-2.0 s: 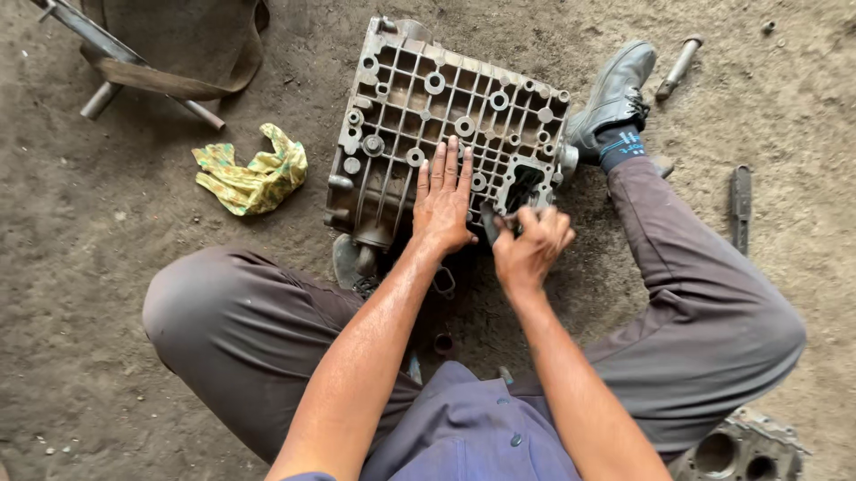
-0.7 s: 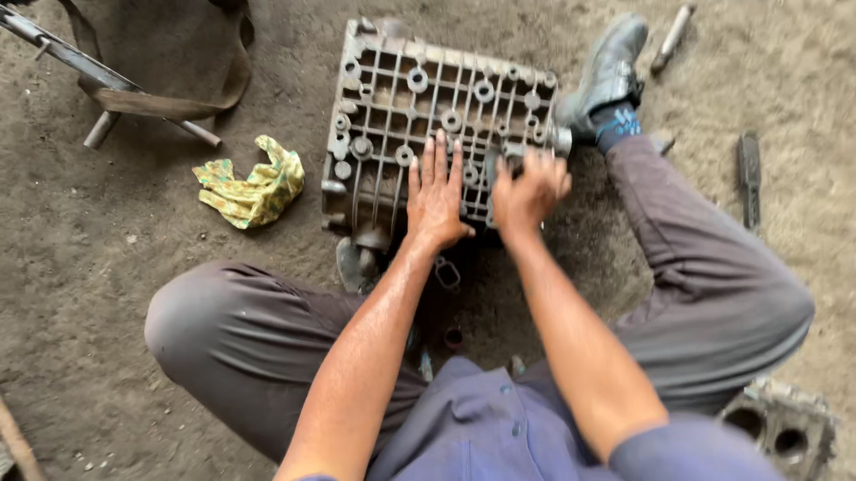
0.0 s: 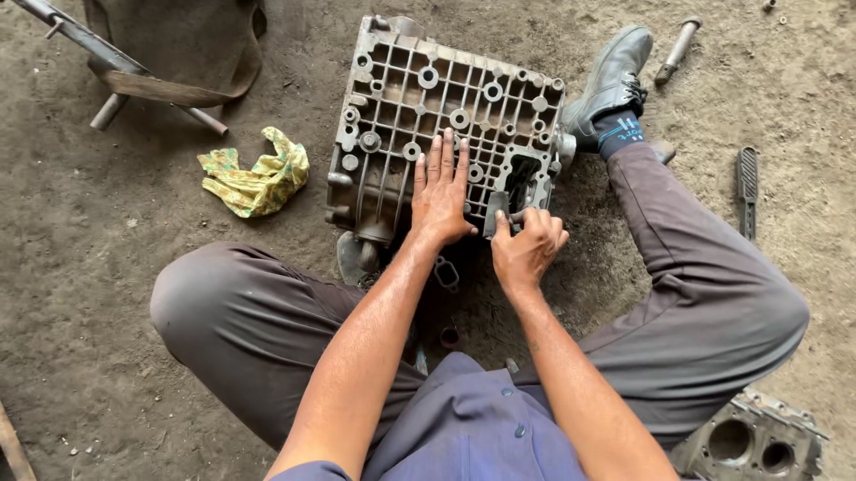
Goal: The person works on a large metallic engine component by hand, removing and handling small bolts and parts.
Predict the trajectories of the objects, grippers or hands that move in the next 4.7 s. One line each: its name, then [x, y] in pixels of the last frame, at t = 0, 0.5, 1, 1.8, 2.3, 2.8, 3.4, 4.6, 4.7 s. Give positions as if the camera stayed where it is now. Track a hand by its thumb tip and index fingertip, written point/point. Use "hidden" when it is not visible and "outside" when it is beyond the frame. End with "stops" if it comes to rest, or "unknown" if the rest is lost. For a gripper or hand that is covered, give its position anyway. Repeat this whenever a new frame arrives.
small flat dark scraper: [496, 211] [491, 209] [511, 192] [522, 243] [510, 237] [485, 229] [522, 239] [514, 238] [493, 231]
right hand: [499, 214]/[516, 222] [495, 204]/[514, 207] [510, 203]/[527, 191] [517, 233]/[529, 231] [505, 226]/[519, 231] [502, 220]/[508, 221] [515, 227]/[534, 234] [506, 226]/[523, 240] [500, 221]/[508, 231]

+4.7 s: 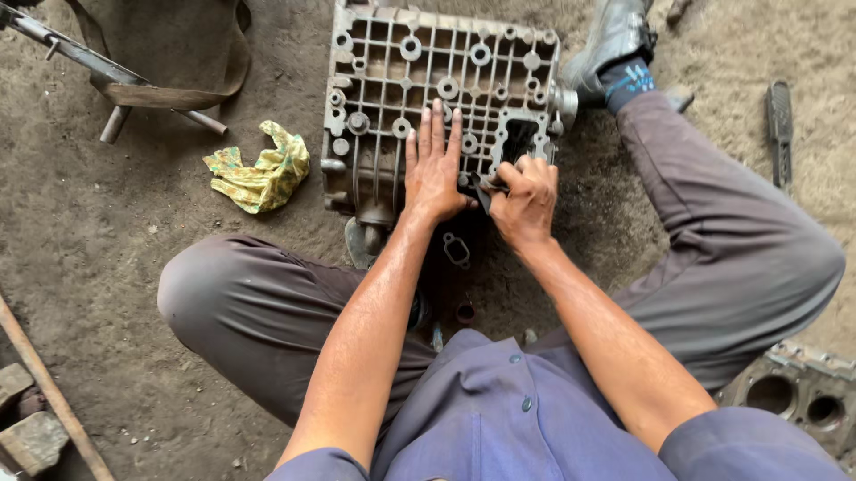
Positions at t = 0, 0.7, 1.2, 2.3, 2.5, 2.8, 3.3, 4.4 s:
small flat dark scraper: [488, 190] [556, 146] [551, 134] [543, 123] [525, 114] [546, 115] [510, 109] [527, 109]
left hand: [476, 207]/[453, 110] [479, 211]/[455, 114] [481, 214]/[458, 116] [503, 192]/[444, 107] stops
right hand: [494, 178]/[503, 188] [541, 143]/[563, 152] [543, 139]/[562, 147] [549, 114]/[551, 117] [539, 117]/[532, 112] [540, 113]/[547, 111] [510, 100]/[516, 105] [531, 92]/[532, 98]

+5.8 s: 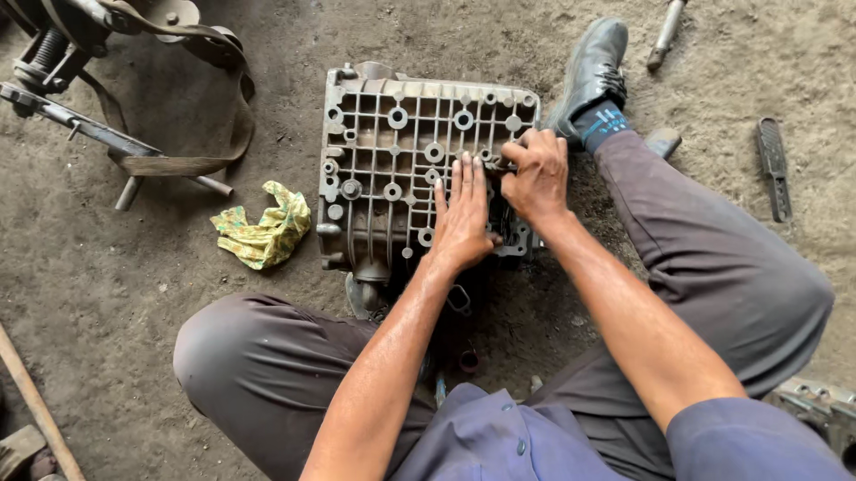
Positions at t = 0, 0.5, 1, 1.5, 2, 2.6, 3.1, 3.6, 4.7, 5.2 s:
small flat dark scraper: [498, 164] [527, 166] [520, 169] [533, 177] [533, 174] [541, 148] [560, 130] [550, 132] [531, 138] [541, 143]
left hand: [498, 238]/[473, 158] [498, 156]/[498, 161] [496, 168]/[492, 167] [515, 153]/[516, 154] [507, 158]/[514, 152] [514, 149]/[518, 144] [526, 127]/[529, 117] [519, 121]/[518, 126] [509, 120]/[500, 131] [512, 139]/[510, 135]
right hand: [516, 162]/[506, 153] [533, 164]/[543, 157] [529, 163]/[541, 158] [539, 177]/[547, 175] [538, 172]/[548, 173] [540, 153]/[552, 149] [548, 132]/[573, 125] [545, 138]/[572, 127] [531, 141]/[555, 134] [540, 146]/[566, 144]

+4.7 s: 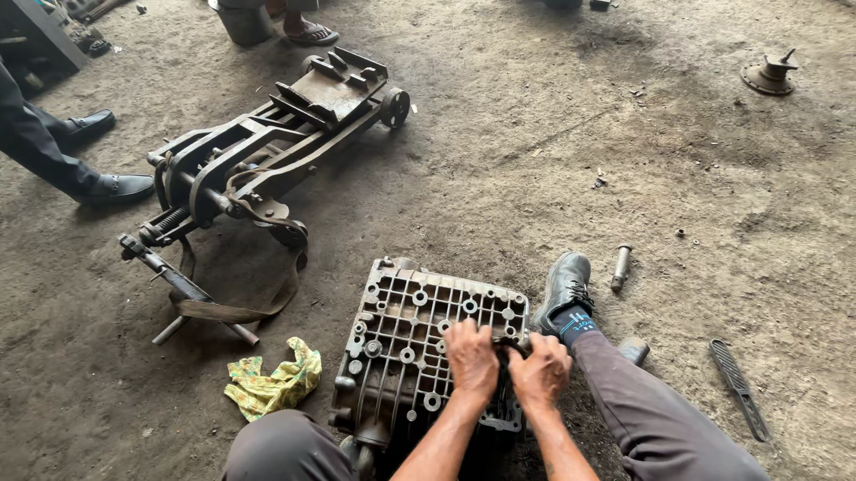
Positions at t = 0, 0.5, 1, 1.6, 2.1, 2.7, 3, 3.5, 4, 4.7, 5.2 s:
small flat dark scraper: [510, 346] [517, 351] [513, 353] [533, 362] [522, 376] [536, 399] [516, 407] [514, 356] [516, 354] [489, 340] [479, 351]
left hand: [493, 331]/[486, 338] [495, 343]/[494, 339] [495, 342]/[493, 345] [512, 351]/[517, 351] [511, 360]/[503, 352] [474, 359]/[463, 331] [478, 357]/[460, 330] [473, 355]/[457, 331] stops
right hand: [509, 349]/[528, 346] [517, 355]/[537, 356] [517, 358]/[535, 354] [533, 365]/[548, 366] [527, 369]/[543, 359] [542, 398]/[551, 388] [511, 403]/[527, 400] [513, 358]/[523, 365] [514, 355]/[524, 357] [497, 334]/[496, 336] [490, 337]/[491, 342]

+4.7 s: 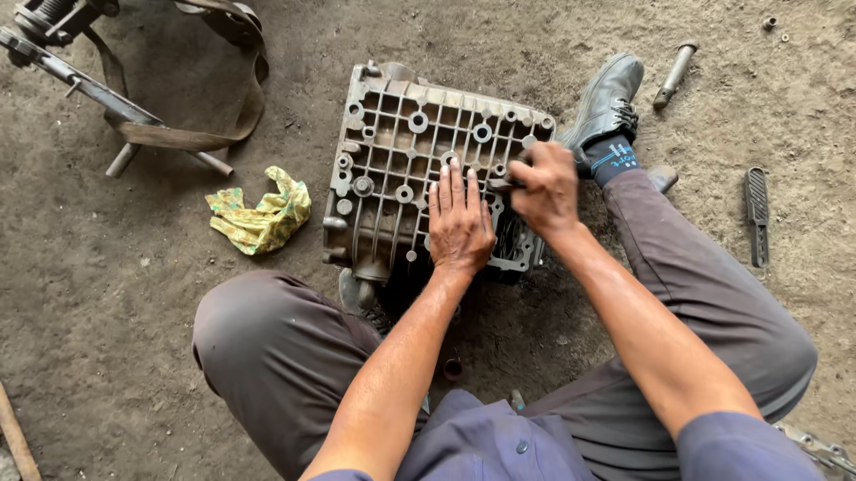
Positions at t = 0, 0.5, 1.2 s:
small flat dark scraper: [507, 180] [493, 191] [549, 197]
right hand: [519, 172]/[517, 176] [508, 173]/[509, 179] [540, 194]/[555, 191]

